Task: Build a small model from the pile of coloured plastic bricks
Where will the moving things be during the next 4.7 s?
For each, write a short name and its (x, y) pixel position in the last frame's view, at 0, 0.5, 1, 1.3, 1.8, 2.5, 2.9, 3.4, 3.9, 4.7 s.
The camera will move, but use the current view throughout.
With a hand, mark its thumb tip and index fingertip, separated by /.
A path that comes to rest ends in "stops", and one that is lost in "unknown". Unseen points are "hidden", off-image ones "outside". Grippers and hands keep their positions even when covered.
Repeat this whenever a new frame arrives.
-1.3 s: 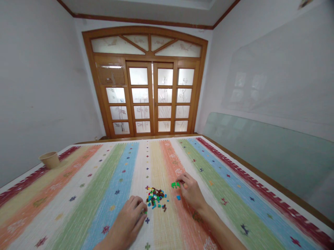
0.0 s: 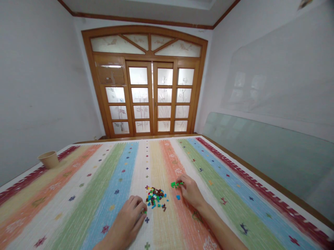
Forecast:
right hand: (182, 186)/(176, 186) (180, 189)/(175, 188) (180, 188)/(174, 187) (181, 187)/(174, 186) (181, 186)/(174, 185) (163, 205)/(161, 205) (161, 208)/(159, 205) (161, 206)/(158, 206) (162, 203)/(159, 206) (164, 201)/(162, 205)

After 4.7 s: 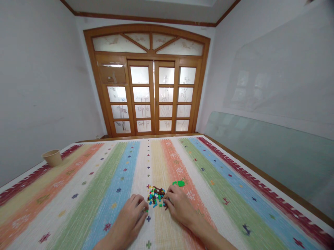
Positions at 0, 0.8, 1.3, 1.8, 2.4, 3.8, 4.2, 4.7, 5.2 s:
small green plastic brick: hidden (161, 205) (162, 202) (173, 186) (182, 178) (186, 184) stops
right hand: (165, 200)/(163, 204) (162, 208)/(160, 207) (164, 201)/(161, 202) (175, 186)/(172, 188) (182, 178)/(180, 180) (187, 185)/(185, 186) stops

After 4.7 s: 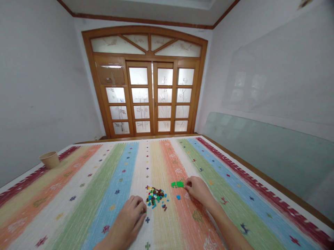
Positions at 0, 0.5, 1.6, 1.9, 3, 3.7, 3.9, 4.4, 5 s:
small green plastic brick: hidden hidden hidden hidden (159, 199) (160, 198) (169, 191) (175, 187) (176, 189)
right hand: (186, 186)/(185, 188) (186, 187)/(185, 188) (163, 202)/(158, 196) (161, 204)/(156, 197) (162, 204)/(159, 205) (164, 200)/(159, 200) (171, 192)/(166, 191) (178, 189)/(173, 190) (181, 191)/(174, 190)

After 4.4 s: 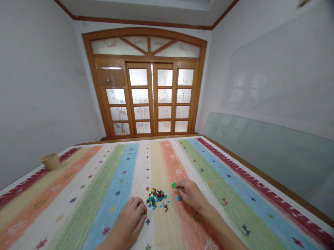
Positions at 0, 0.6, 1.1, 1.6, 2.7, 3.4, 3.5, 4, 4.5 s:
right hand: (179, 190)/(174, 191) (182, 193)/(174, 192) (182, 193)/(178, 195) (184, 191)/(179, 192) (183, 190)/(179, 191) (186, 190)/(183, 187) stops

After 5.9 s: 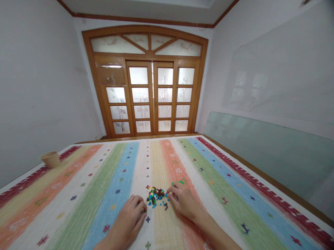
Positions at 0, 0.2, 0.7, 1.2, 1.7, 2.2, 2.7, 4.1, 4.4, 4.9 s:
small green plastic brick: hidden hidden hidden hidden (157, 207) (158, 206) (179, 182) (185, 181) stops
left hand: (145, 212)/(147, 216) (145, 212)/(148, 215) (145, 213)/(150, 209) (145, 214)/(150, 210) (146, 213)/(150, 212) stops
right hand: (170, 196)/(166, 196) (167, 201)/(164, 202) (159, 210)/(155, 206) (159, 209)/(156, 208) (158, 210)/(157, 211) (160, 207)/(158, 210) (179, 182)/(175, 183) (186, 180)/(183, 183) (187, 182)/(185, 185) (188, 183)/(187, 185)

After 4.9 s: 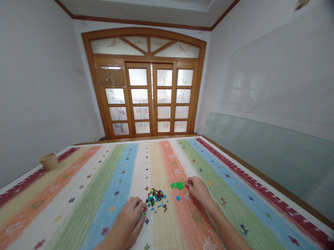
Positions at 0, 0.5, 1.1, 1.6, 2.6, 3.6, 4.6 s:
right hand: (187, 184)/(186, 186) (188, 184)/(186, 186) (189, 183)/(187, 185) (189, 186)/(185, 186) (186, 185)/(183, 185) (185, 185)/(183, 185) (178, 185)/(175, 187)

